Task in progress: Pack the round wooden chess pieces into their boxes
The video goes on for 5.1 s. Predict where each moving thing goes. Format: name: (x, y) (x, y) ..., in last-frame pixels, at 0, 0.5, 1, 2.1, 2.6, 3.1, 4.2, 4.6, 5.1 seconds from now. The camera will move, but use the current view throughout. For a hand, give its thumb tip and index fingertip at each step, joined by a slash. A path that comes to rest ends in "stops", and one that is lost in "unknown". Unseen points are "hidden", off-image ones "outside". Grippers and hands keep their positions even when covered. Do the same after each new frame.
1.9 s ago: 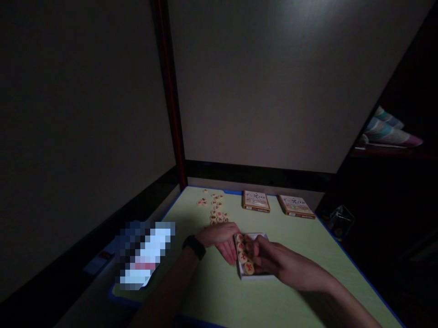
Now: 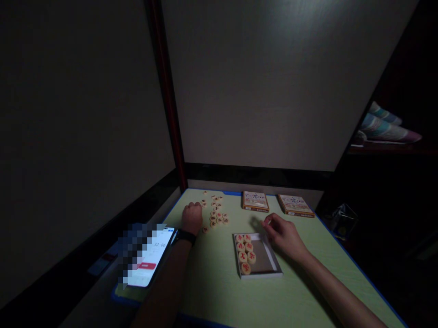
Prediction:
round wooden chess piece with red character: hidden (237, 216) (263, 244) (261, 266) (256, 269) stops
left hand: (197, 210)/(198, 210) (236, 218)/(238, 213) (249, 233)/(247, 235) (236, 234)/(231, 249) (238, 234)/(232, 250) (230, 223)/(227, 235) (219, 219)/(218, 218) (220, 216)/(220, 215) (255, 245)/(257, 233)
right hand: (262, 222)/(265, 227) (259, 222)/(260, 224) (263, 249)/(256, 244) (266, 261)/(260, 259) (261, 259)/(256, 256) (260, 254)/(256, 251) (259, 232)/(253, 229) (260, 230)/(254, 228) (253, 235)/(260, 234)

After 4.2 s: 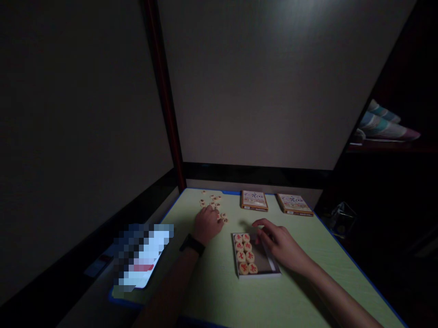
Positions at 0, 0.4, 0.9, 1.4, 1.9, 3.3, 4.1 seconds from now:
round wooden chess piece with red character: hidden hidden (252, 240) (256, 264) (253, 268) stops
left hand: (218, 219)/(217, 218) (219, 216)/(218, 215) (254, 245)/(256, 232) (233, 233)/(229, 239) (232, 235)/(230, 240) (210, 231)/(207, 221) (204, 227)/(214, 220)
right hand: (257, 232)/(252, 229) (258, 230)/(253, 228) (252, 235)/(258, 234) (256, 263)/(260, 260) (254, 267)/(259, 266) (259, 230)/(259, 238) (257, 232)/(258, 238)

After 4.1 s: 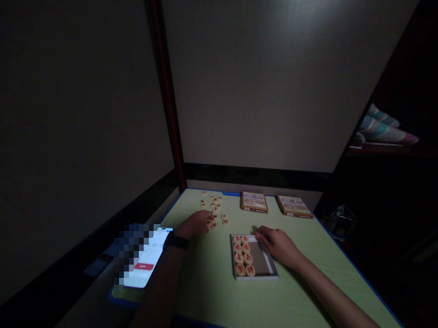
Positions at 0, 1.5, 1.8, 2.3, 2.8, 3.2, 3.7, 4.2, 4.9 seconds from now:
left hand: (204, 227)/(214, 221) (208, 228)/(214, 223) (204, 224)/(207, 223) (203, 230)/(202, 225) (213, 235)/(207, 222) (216, 234)/(209, 221) (217, 235)/(208, 221) (217, 234)/(211, 217) (227, 201)/(230, 200)
right hand: (257, 234)/(258, 240) (257, 234)/(257, 239) (257, 234)/(257, 239) (260, 230)/(261, 237) (225, 201)/(224, 203) (217, 203)/(217, 199) (216, 202)/(210, 202) (205, 207)/(204, 207) (228, 206)/(225, 203)

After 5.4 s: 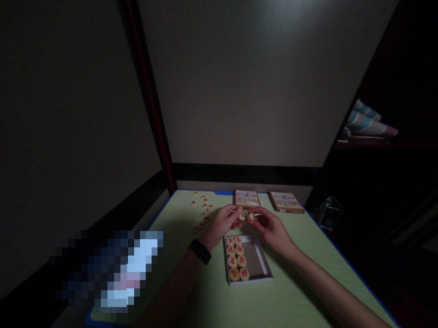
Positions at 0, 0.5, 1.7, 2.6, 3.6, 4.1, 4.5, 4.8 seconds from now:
round wooden chess piece with dark character: (250, 216) (248, 227) (247, 234) (246, 243) (246, 244) (246, 244) (246, 244) hidden
round wooden chess piece with dark character: (242, 216) (241, 226) hidden hidden (244, 225) (247, 228) (247, 234) (246, 240)
left hand: (244, 209)/(242, 214) (246, 219)/(242, 228) (239, 218)/(238, 224) (232, 226)/(229, 236) (242, 219)/(241, 235) (242, 221)/(244, 235) (237, 221)/(236, 230) (231, 218)/(229, 228)
right hand: (249, 220)/(247, 214) (247, 228)/(243, 226) (251, 238)/(248, 234) (249, 245)/(252, 248) (250, 228)/(247, 228) (246, 232)/(241, 226) (247, 238)/(247, 235) (246, 245)/(245, 240)

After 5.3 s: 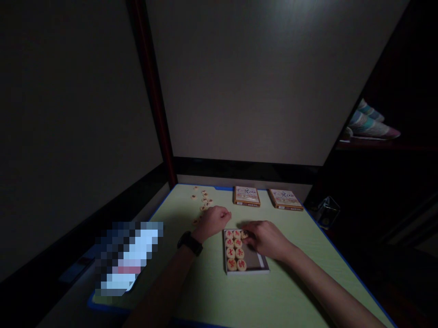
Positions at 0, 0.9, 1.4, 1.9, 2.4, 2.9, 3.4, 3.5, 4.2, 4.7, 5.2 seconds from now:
round wooden chess piece with dark character: hidden hidden hidden hidden hidden hidden hidden hidden hidden (230, 209) (259, 224)
left hand: (229, 214)/(226, 223) (202, 206)/(201, 207) (207, 208)/(212, 209) (205, 205)/(210, 205) (203, 211)/(206, 214) (196, 210)/(198, 212) (192, 221)/(200, 219) (192, 222)/(201, 219) (195, 219)/(202, 218) (231, 203)/(235, 208) (240, 212)/(238, 207)
right hand: (247, 239)/(240, 232) (257, 225)/(247, 220) (257, 224)/(249, 222) (257, 225)/(248, 221) (254, 225)/(245, 221) (228, 202)/(222, 201) (198, 194)/(199, 190) (198, 193)/(199, 189) (196, 193)/(196, 189) (231, 214)/(227, 203) (258, 229)/(254, 222)

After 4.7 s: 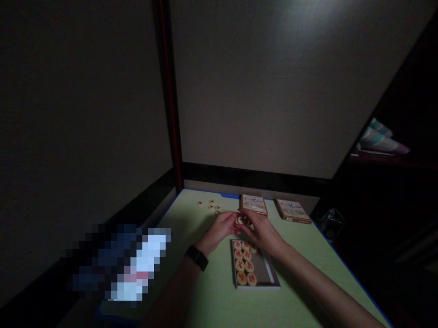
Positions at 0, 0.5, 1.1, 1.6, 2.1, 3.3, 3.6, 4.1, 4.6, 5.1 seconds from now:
round wooden chess piece with dark character: (240, 220) (268, 237) (260, 251) hidden hidden (264, 244) (261, 245) stops
round wooden chess piece with dark character: (237, 221) (241, 219) (247, 229) (248, 233) (249, 234) (250, 242) stops
left hand: (241, 213)/(244, 218) (250, 223)/(247, 217) (251, 232)/(251, 232) (253, 238)/(253, 237) (249, 239)/(254, 232) (254, 251)/(257, 240) stops
right hand: (241, 225)/(237, 213) (268, 242)/(263, 234) (263, 255)/(261, 251) (264, 252)/(259, 250) (265, 250)/(259, 245) (267, 250)/(259, 243) (264, 251)/(256, 244) stops

